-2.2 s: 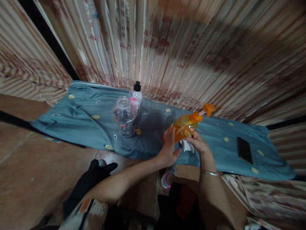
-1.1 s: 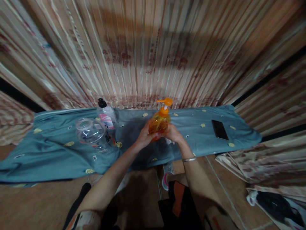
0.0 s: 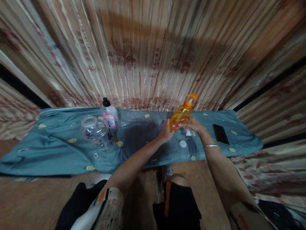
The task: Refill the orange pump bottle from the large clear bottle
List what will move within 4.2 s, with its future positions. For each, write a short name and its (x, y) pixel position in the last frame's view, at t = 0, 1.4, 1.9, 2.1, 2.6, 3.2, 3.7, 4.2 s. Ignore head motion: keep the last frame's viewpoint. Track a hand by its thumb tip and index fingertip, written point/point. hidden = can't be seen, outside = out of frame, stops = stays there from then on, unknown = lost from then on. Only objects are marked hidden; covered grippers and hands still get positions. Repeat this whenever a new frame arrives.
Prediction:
white tissue: (190, 132) (138, 143) (133, 148) stops
small clear bottle with pink label: (111, 118) (111, 118) (111, 118) (111, 118) (125, 117) (134, 158) (143, 165) (143, 165)
black bottle cap: (106, 102) (106, 102) (106, 102) (106, 102) (128, 103) (128, 151) (146, 149) (147, 150)
left hand: (176, 126)/(174, 121) (118, 166)/(120, 162) (120, 160)/(121, 155) (124, 161)/(125, 156) (126, 163)/(127, 156) (142, 173)/(130, 147) (147, 185)/(143, 164) (144, 184)/(142, 164)
right hand: (177, 125)/(181, 121) (139, 143)/(138, 137) (128, 128)/(132, 119) (110, 112)/(120, 100) (122, 108)/(131, 103) (127, 155)/(132, 146) (144, 147)/(144, 148) (147, 151)/(148, 145)

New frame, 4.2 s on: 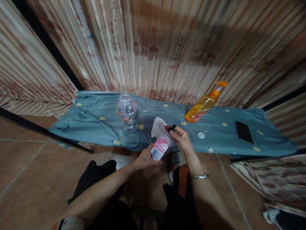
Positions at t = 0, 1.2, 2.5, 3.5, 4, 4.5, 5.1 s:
left hand: (161, 163)/(159, 147) (156, 161)/(154, 148) (155, 152)/(155, 148) (156, 154)/(155, 149) stops
right hand: (169, 131)/(168, 128) (164, 131)/(163, 127) (167, 131)/(165, 127) (167, 131)/(164, 127) (172, 130)/(167, 128) (171, 132)/(167, 128) (177, 130)/(177, 128)

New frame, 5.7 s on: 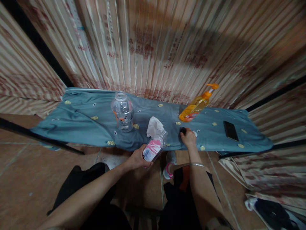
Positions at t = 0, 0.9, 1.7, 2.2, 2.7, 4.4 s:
white tissue: (155, 127) (151, 127) (148, 127) (151, 121) (144, 126) (151, 130)
small clear bottle with pink label: (154, 148) (151, 149) (149, 146) (144, 138) (162, 124) (158, 113)
large clear bottle with silver and orange label: (123, 113) (123, 113) (123, 113) (123, 113) (123, 113) (137, 109)
left hand: (152, 156)/(151, 151) (148, 167)/(147, 151) (147, 166)/(145, 147) (146, 157)/(140, 142) (138, 147)/(135, 136) (131, 120)/(131, 118)
right hand: (182, 133)/(183, 128) (155, 122)/(155, 120) (159, 129)/(159, 122) (157, 129)/(146, 132) (153, 129)/(157, 127) (150, 120)/(153, 118)

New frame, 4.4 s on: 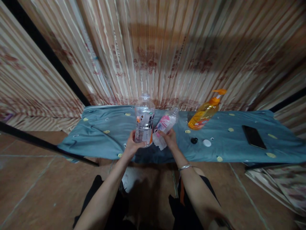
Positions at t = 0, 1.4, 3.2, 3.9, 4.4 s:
large clear bottle with silver and orange label: (144, 121) (146, 125) (135, 127) (131, 129) (130, 129)
left hand: (140, 132)/(140, 130) (133, 130)/(139, 129) (117, 132)/(120, 131) (115, 133)/(116, 132) (113, 133)/(115, 132)
right hand: (158, 130)/(161, 128) (159, 130)/(163, 127) (162, 133)/(166, 125) stops

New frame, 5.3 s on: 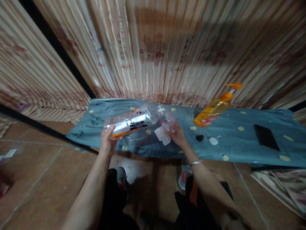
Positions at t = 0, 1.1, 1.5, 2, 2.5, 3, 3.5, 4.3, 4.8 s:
left hand: (115, 125)/(118, 123) (123, 131)/(117, 118) (123, 133)/(118, 122) (123, 132)/(115, 121) (123, 131)/(112, 117) (122, 132)/(111, 117) stops

